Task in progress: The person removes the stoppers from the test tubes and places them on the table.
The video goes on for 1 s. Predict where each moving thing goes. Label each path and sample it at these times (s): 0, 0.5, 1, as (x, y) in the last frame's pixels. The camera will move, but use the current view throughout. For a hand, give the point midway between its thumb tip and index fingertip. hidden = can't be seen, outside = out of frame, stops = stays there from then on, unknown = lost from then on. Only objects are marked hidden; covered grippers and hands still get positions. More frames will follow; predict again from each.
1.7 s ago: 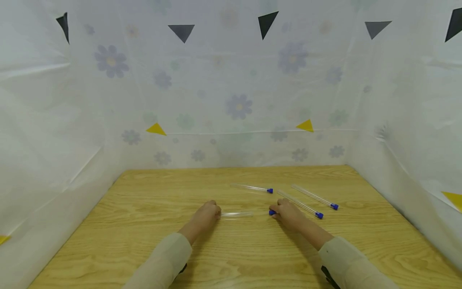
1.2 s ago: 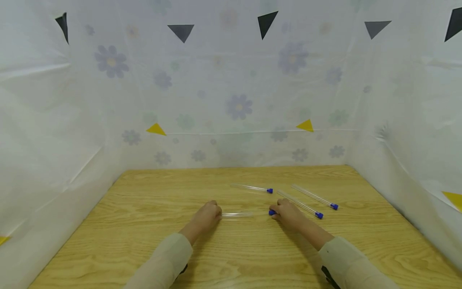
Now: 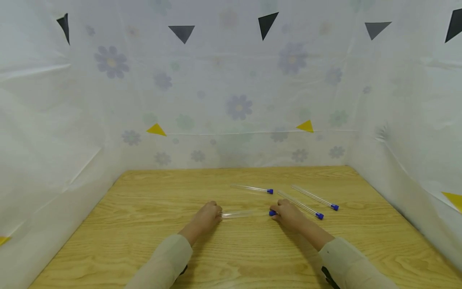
right hand: (273, 215) (273, 215) (274, 204)

